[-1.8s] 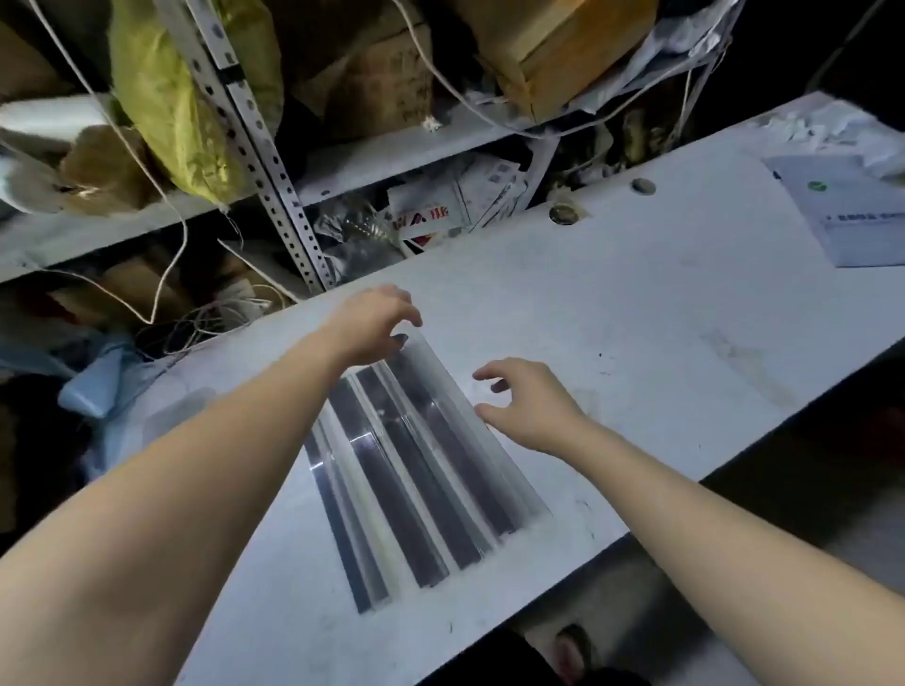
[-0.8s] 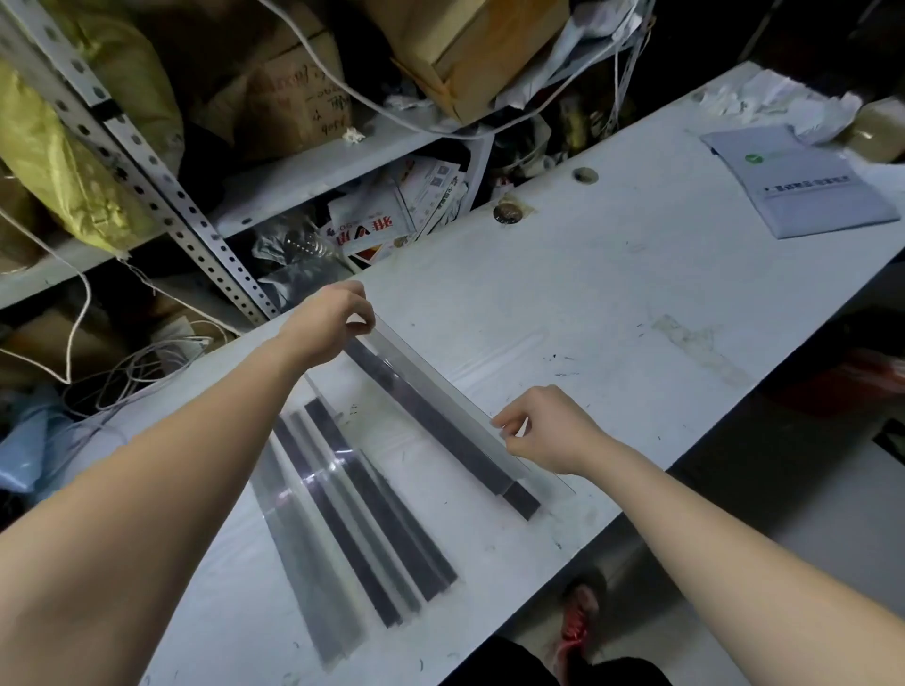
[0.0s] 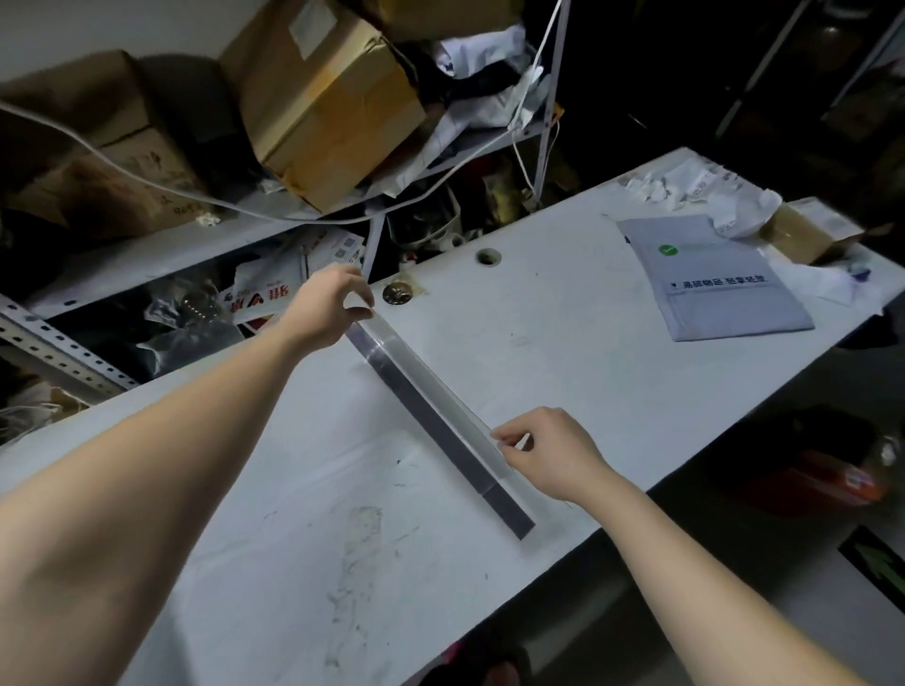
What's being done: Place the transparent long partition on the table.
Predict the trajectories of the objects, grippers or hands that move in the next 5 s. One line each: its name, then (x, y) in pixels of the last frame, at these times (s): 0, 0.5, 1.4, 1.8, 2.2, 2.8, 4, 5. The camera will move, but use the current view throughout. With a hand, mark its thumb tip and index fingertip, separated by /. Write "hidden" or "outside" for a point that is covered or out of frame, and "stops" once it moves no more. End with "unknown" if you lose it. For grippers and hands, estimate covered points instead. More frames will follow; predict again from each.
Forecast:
transparent long partition with dark strip: (438, 417) (491, 370) (497, 369) stops
transparent long partition with dark strip: (152, 630) (152, 630) (152, 630) (152, 630) (152, 630) (152, 630) (160, 604) (342, 476)
left hand: (369, 317)/(369, 310) (434, 274)/(432, 267) (441, 273)/(447, 252) (385, 307)/(375, 281) (216, 416)/(194, 366) outside (73, 521)/(74, 511) (266, 364)/(262, 355)
right hand: (508, 443)/(493, 441) (562, 402)/(554, 410) (555, 391)/(548, 382) (513, 388)/(511, 370) (375, 422)/(363, 369) (104, 537)/(102, 469) outside/(155, 655) (396, 536)/(380, 519)

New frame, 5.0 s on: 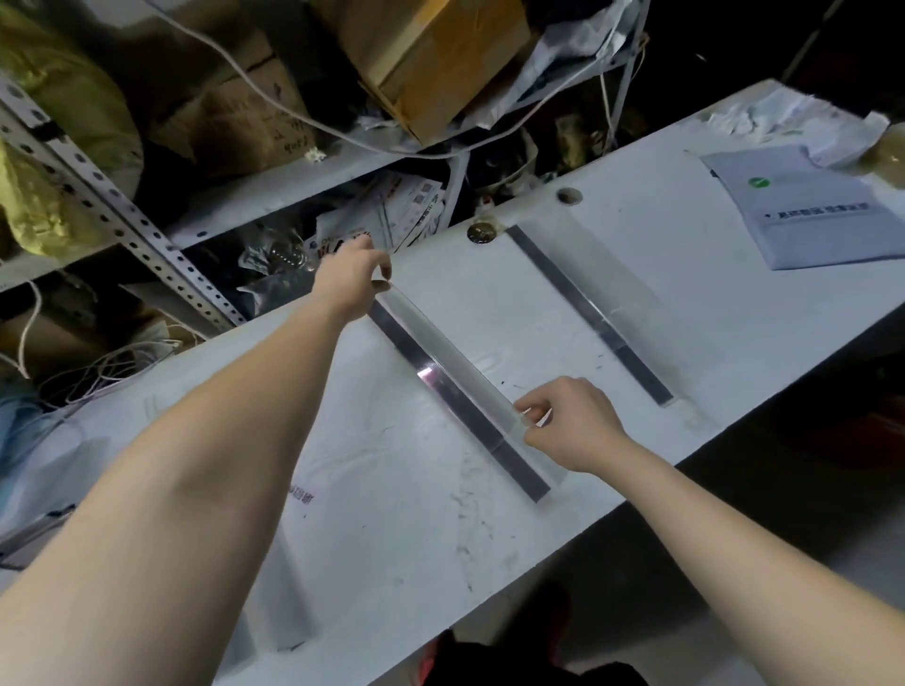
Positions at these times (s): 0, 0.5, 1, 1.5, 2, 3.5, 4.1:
transparent long partition with dark strip: (455, 392) (498, 363) (488, 369) stops
transparent long partition with dark strip: (262, 562) (262, 562) (262, 562) (262, 562) (262, 562) (233, 543) (275, 497)
left hand: (385, 285)/(382, 276) (445, 259)/(445, 250) (436, 264)/(435, 254) (403, 291)/(395, 251) (256, 386)/(226, 347) (187, 447)/(189, 436) (233, 375)/(233, 366)
right hand: (536, 427)/(515, 415) (572, 386)/(561, 374) (557, 401)/(548, 386) (521, 355)/(525, 315) (407, 392)/(397, 330) (259, 575)/(255, 540) (357, 560)/(333, 518)

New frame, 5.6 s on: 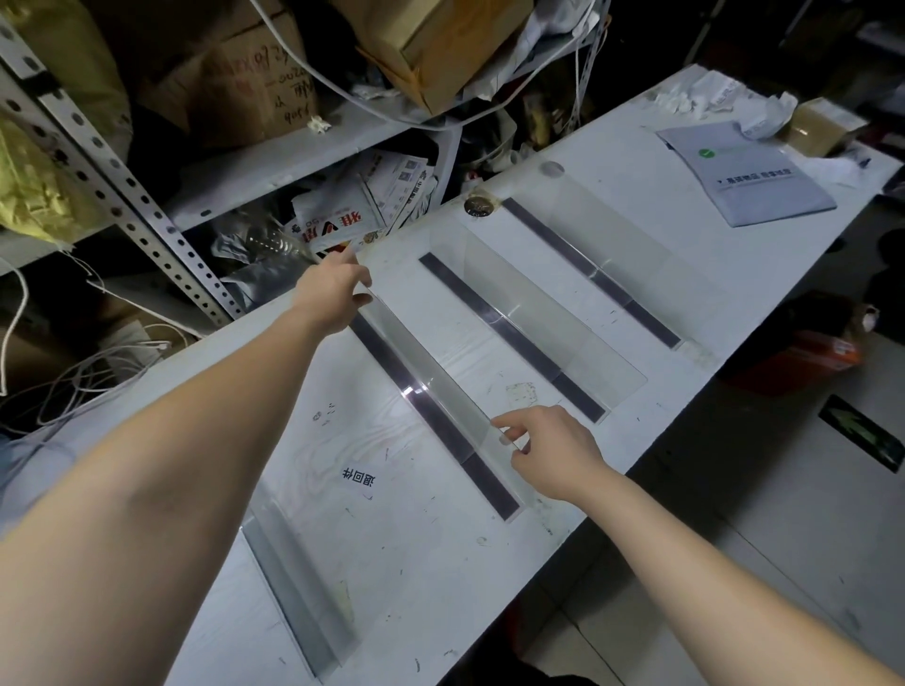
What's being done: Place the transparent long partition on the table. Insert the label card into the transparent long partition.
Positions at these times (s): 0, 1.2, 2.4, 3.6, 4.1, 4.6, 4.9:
transparent long partition with dark strip: (431, 403) (401, 441) stops
transparent long partition with dark strip: (294, 580) (294, 580) (268, 534) (293, 518) (291, 525) stops
left hand: (366, 302)/(363, 285) (116, 417)/(96, 379) (169, 442)/(171, 435) (190, 378)/(189, 368) (185, 380)/(180, 374) (78, 466)/(73, 445) (22, 578)/(22, 551)
right hand: (515, 445)/(495, 410) (246, 409)/(227, 338) (300, 587)/(279, 543) (349, 612)/(325, 593) (343, 610)/(317, 592) (268, 566)/(261, 518) (128, 563)/(108, 522)

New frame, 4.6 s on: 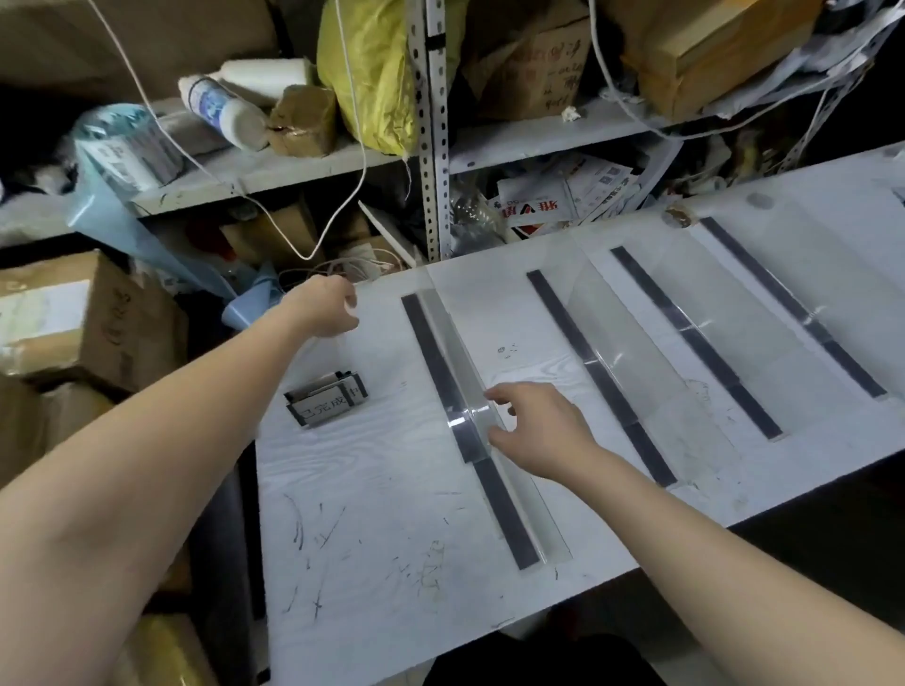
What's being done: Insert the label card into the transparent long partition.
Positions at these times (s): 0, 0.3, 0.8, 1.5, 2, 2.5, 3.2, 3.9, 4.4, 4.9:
label card holder reading 异常件: hidden hidden (313, 380) (268, 357) (248, 360) (244, 345) (254, 318) (279, 329) (291, 327) (311, 305)
label card holder reading 待处理: hidden hidden hidden (317, 386) (321, 384) (328, 361) (369, 335) (384, 382) (397, 383) (397, 384)
left hand: (352, 318)/(348, 304) (300, 381)/(299, 365) (296, 384)/(300, 387) (249, 354)/(256, 353) (232, 356)/(238, 355) (226, 338)/(232, 334) (233, 306)/(241, 302) (261, 322)/(264, 315) (273, 316)/(278, 310) (290, 292)/(295, 290)
right hand: (491, 422)/(485, 390) (408, 377)/(396, 348) (359, 375)/(349, 371) (332, 374)/(334, 375) (345, 369)/(338, 373) (341, 332)/(338, 339) (389, 307)/(385, 311) (415, 359)/(404, 363) (438, 364)/(421, 364) (407, 333)/(414, 308)

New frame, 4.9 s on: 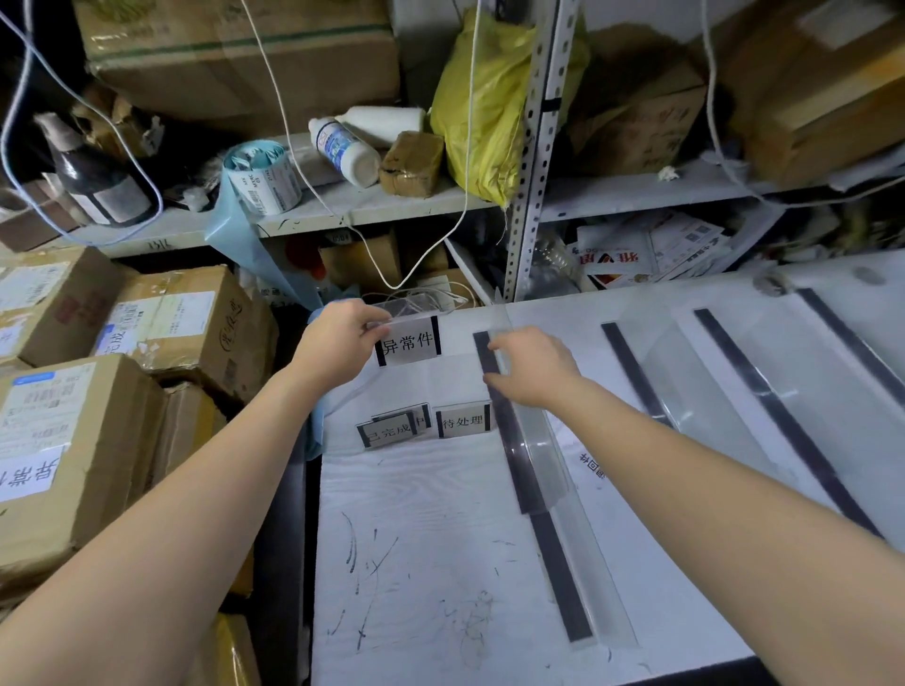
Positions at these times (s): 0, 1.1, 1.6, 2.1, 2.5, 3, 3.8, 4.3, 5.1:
label card holder reading 异常件: (407, 341) outside (889, 322) (831, 352) stops
label card holder reading 已完成: (386, 431) (386, 431) (386, 431) (386, 431) (386, 431) (386, 431) (386, 431) (386, 431) (337, 392)
label card holder reading 处理中: (416, 417) (416, 417) (416, 417) (416, 417) (416, 417) (416, 417) (416, 417) (416, 417) (379, 363)
left hand: (385, 324)/(389, 321) outside (876, 306)/(870, 318) (829, 339)/(819, 342) (872, 325)/(828, 300) (811, 452)/(745, 405) (363, 504)/(340, 461) (364, 437)/(354, 412) (310, 386)/(316, 387)
right hand: (486, 375)/(494, 351) outside outside outside outside outside/(856, 328) (481, 418)/(458, 396) (417, 405)/(409, 398) (400, 344)/(408, 357)

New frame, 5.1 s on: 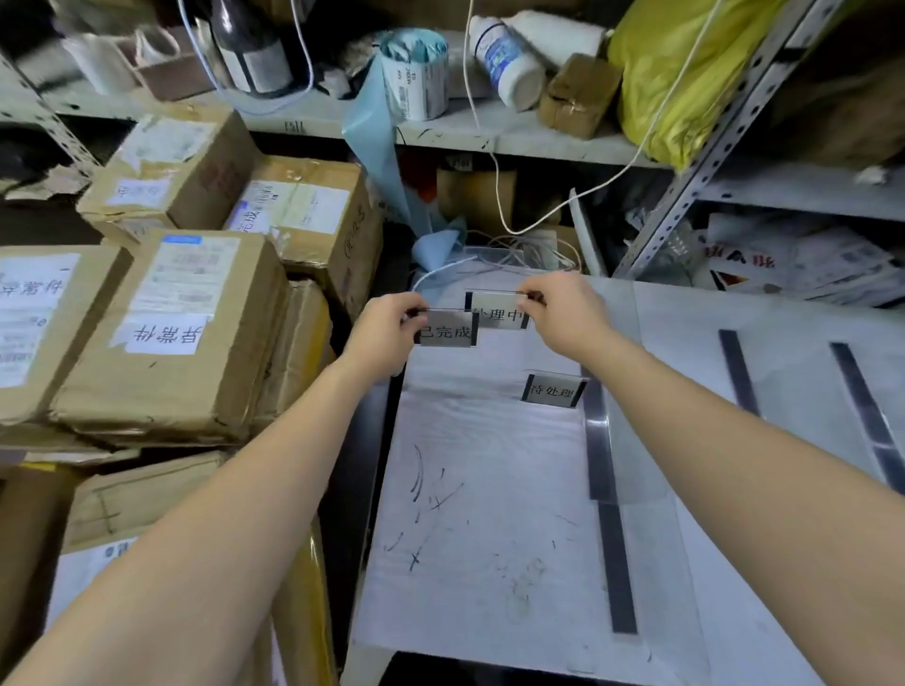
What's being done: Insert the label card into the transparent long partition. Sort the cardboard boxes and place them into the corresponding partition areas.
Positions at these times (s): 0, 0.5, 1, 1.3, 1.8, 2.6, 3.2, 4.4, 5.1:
label card holder reading 已完成: (445, 330) (457, 304) (610, 337) (902, 399) outside (773, 303) outside outside outside
label card holder reading 处理中: (498, 311) (569, 286) (741, 339) outside (814, 419) (686, 413) (695, 416) stops
left hand: (422, 316)/(426, 318) (428, 280)/(434, 282) (559, 298)/(559, 297) (806, 337)/(798, 328) (826, 312)/(818, 305) (719, 281)/(714, 282) outside (839, 408)/(845, 409) outside/(887, 345)
right hand: (524, 297)/(528, 314) (607, 271)/(600, 277) (805, 328)/(781, 324) outside (871, 412)/(842, 400) (723, 412)/(714, 420) outside outside outside

